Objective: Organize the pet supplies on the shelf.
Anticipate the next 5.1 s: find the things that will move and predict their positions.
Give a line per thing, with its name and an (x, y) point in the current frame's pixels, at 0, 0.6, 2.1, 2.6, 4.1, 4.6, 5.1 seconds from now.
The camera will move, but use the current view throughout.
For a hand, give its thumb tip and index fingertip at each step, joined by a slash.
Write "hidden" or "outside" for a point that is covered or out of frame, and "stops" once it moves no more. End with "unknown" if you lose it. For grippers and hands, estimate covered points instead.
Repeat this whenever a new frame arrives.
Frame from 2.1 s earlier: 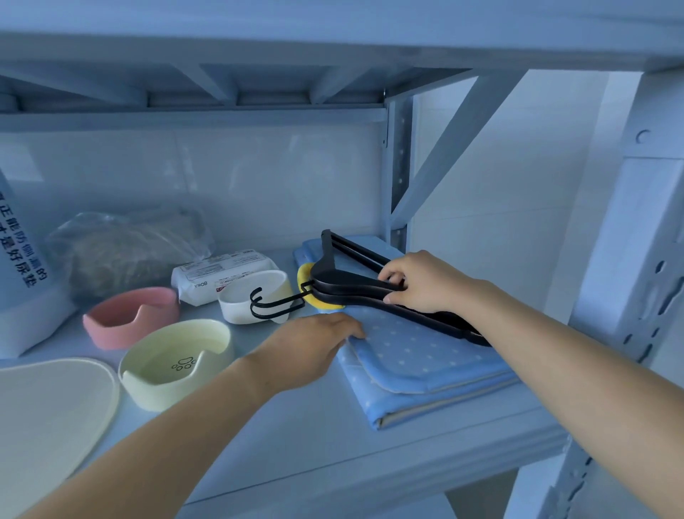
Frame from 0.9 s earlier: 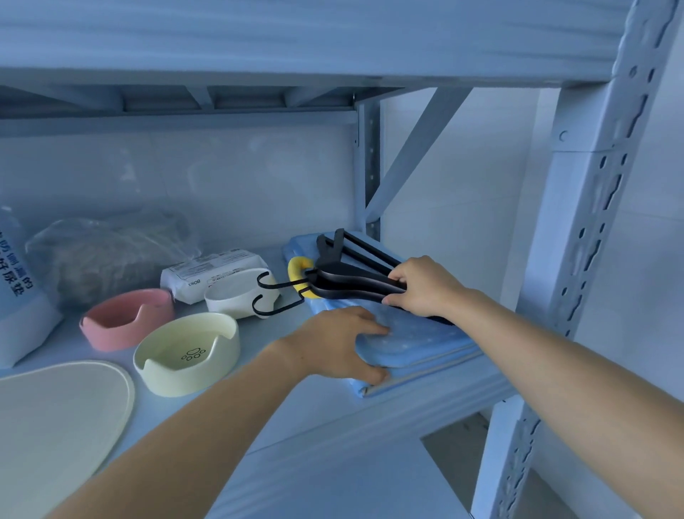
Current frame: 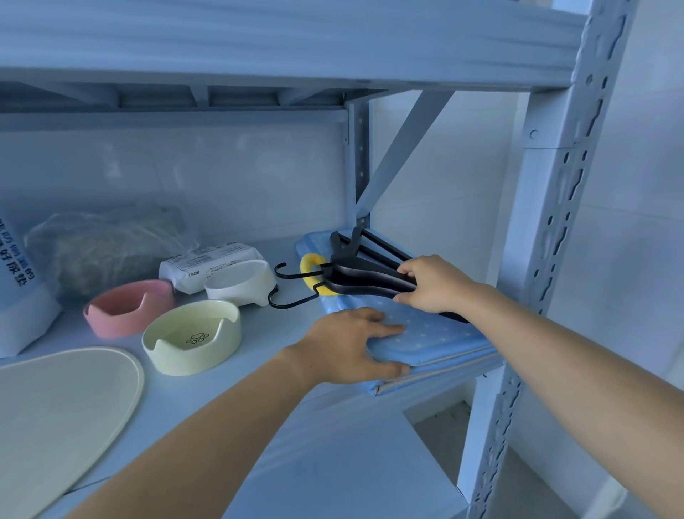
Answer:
bunch of black hangers: (372, 275) (376, 276) (371, 294) (371, 293) (289, 244) stops
folded blue polka-dot mat: (406, 323) (397, 320) (372, 337) (215, 235) stops
filled clear plastic bag: (107, 249) (107, 249) (107, 249) (107, 249) (125, 239) (125, 247) (114, 249)
left hand: (405, 365)/(404, 323) (350, 315)/(362, 286) (276, 368)/(292, 340) (199, 341)/(216, 312) (123, 255)/(133, 237) (70, 252)/(94, 221) (42, 256)/(63, 240)
right hand: (392, 297)/(402, 277) (413, 298)/(407, 271) (342, 361)/(349, 324) (268, 308)/(272, 301) (179, 266)/(175, 247) (156, 253)/(147, 228) (132, 243)/(110, 221)

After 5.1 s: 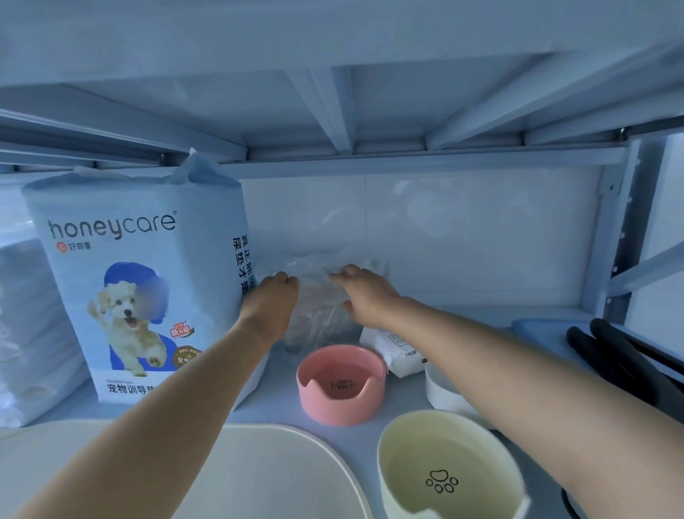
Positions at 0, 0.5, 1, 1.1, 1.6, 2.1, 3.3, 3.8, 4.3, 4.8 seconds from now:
filled clear plastic bag: (321, 297) (329, 299) (314, 305) (315, 303) (316, 311) (325, 306) (321, 307) (315, 296) (321, 305) (321, 305)
white pet bowl: (451, 393) (451, 393) (451, 393) (451, 393) (451, 393) (451, 393) (451, 393) (451, 393) (477, 389) (479, 387)
left hand: (271, 302)/(289, 286) (317, 299)/(319, 281) (280, 291)/(301, 270) (273, 300)/(298, 280) (275, 303)/(298, 281) (291, 292)/(308, 284) (297, 306)/(309, 287) (355, 314)/(363, 268) (443, 371)/(447, 348) (484, 382)/(479, 374)
right hand: (347, 300)/(330, 271) (372, 305)/(360, 270) (312, 297)/(310, 279) (297, 308)/(299, 287) (336, 294)/(326, 294) (341, 312)/(334, 284) (357, 309)/(341, 281) (435, 349)/(424, 334) (480, 382)/(467, 358) (498, 403)/(477, 369)

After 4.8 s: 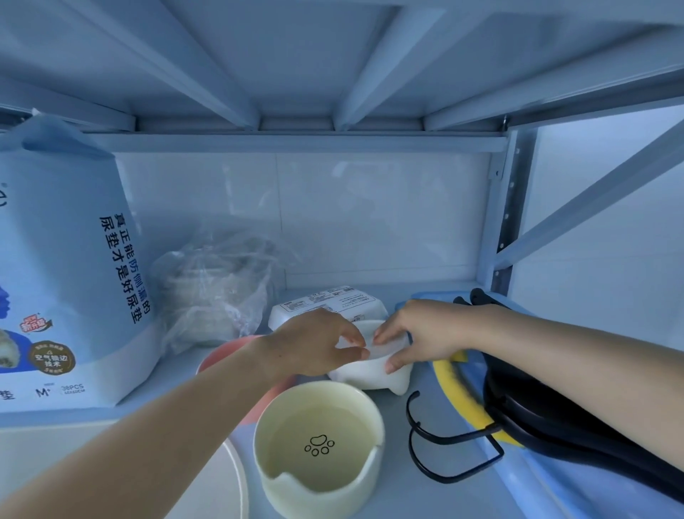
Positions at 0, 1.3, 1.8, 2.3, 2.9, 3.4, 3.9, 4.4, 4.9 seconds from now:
white pet bowl: (372, 356) (357, 339) (356, 339) (371, 355) stops
white pack of wet wipes: (326, 307) (326, 307) (326, 307) (326, 307) (326, 307) (334, 312) (328, 315) (342, 307) (337, 302)
left hand: (368, 351)/(368, 344) (350, 291)/(362, 288) (331, 317)/(350, 281) (362, 335)/(364, 344) (330, 329)/(337, 324) (317, 338)/(313, 304) (298, 311)/(306, 297) (313, 327)/(317, 300) (321, 298)/(311, 282)
right hand: (380, 368)/(369, 340) (395, 334)/(364, 298) (391, 332)/(375, 310) (403, 366)/(405, 337) (392, 350)/(391, 333) (342, 311)/(335, 296) (331, 316)/(331, 301) (341, 298)/(339, 294) (351, 286)/(344, 269)

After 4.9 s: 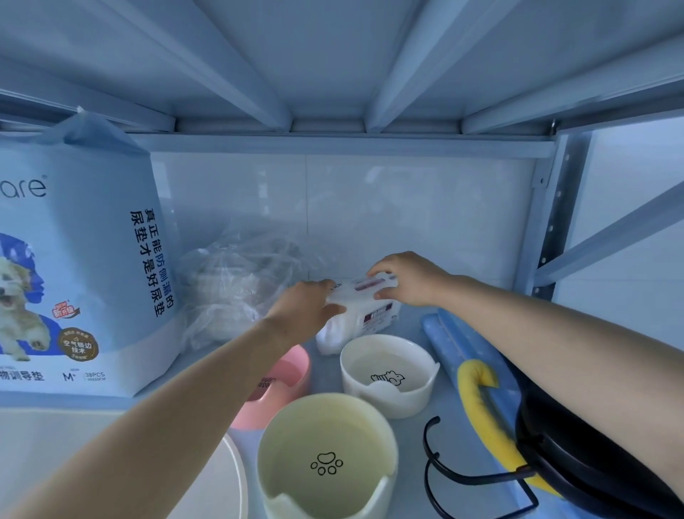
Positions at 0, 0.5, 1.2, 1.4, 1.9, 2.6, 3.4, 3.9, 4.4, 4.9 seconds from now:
white pack of wet wipes: (358, 310) (360, 309) (322, 314) (322, 314) (333, 313) (337, 315) (337, 320) (333, 316) (331, 315) (326, 313)
left hand: (341, 305)/(332, 287) (343, 298)/(350, 284) (308, 321)/(323, 310) (311, 333)/(322, 308) (319, 323)/(332, 302) (317, 322)/(331, 316) (325, 319)/(334, 300) (329, 333)/(338, 319) (312, 337)/(320, 331) (312, 334)/(317, 324)
right hand: (374, 294)/(368, 275) (377, 302)/(370, 288) (351, 321)/(344, 301) (354, 316)/(349, 305) (375, 315)/(371, 302) (355, 332)/(341, 303) (368, 314)/(359, 290) (357, 336)/(356, 313) (370, 326)/(357, 307) (356, 319)/(347, 302)

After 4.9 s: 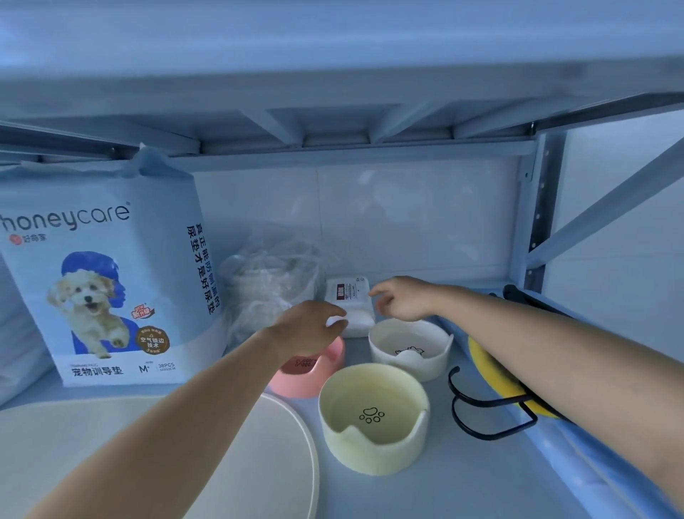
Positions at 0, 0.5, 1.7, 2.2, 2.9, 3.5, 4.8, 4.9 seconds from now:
bunch of black hangers: (545, 396) (545, 396) (668, 412) outside outside outside hidden hidden
folded blue polka-dot mat: (588, 449) (588, 449) outside outside outside outside hidden hidden
left hand: (344, 319)/(345, 311) (406, 356)/(418, 334) outside outside outside outside/(495, 486) unknown
right hand: (378, 304)/(368, 291) (439, 332)/(424, 307) outside outside outside (566, 514)/(528, 450) outside outside

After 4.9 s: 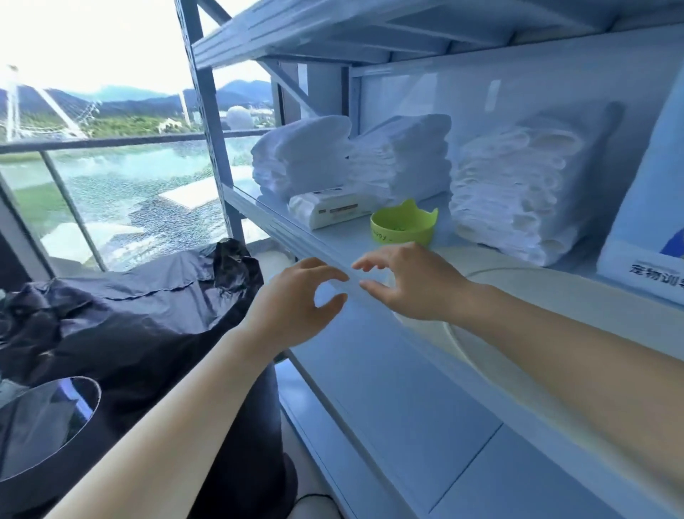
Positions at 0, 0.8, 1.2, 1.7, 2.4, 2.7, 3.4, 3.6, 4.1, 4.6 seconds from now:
white pack of wet wipes: (332, 207) (332, 207) (328, 205) (332, 211) (342, 215) (346, 217) (338, 231) (332, 237) (384, 238) outside
left hand: (345, 294)/(349, 277) (301, 235)/(306, 222) (304, 222)/(304, 202) (313, 226)/(321, 194) (320, 228)/(331, 194) (322, 231)/(334, 196) (309, 248)/(328, 212) (300, 255)/(319, 219) (337, 261)/(366, 216) (604, 379)/outside
right hand: (360, 282)/(351, 266) (320, 223)/(319, 210) (306, 213)/(317, 192) (305, 221)/(326, 198) (322, 232)/(334, 196) (333, 228)/(339, 196) (333, 252)/(332, 212) (328, 257)/(324, 220) (377, 276)/(376, 227) outside

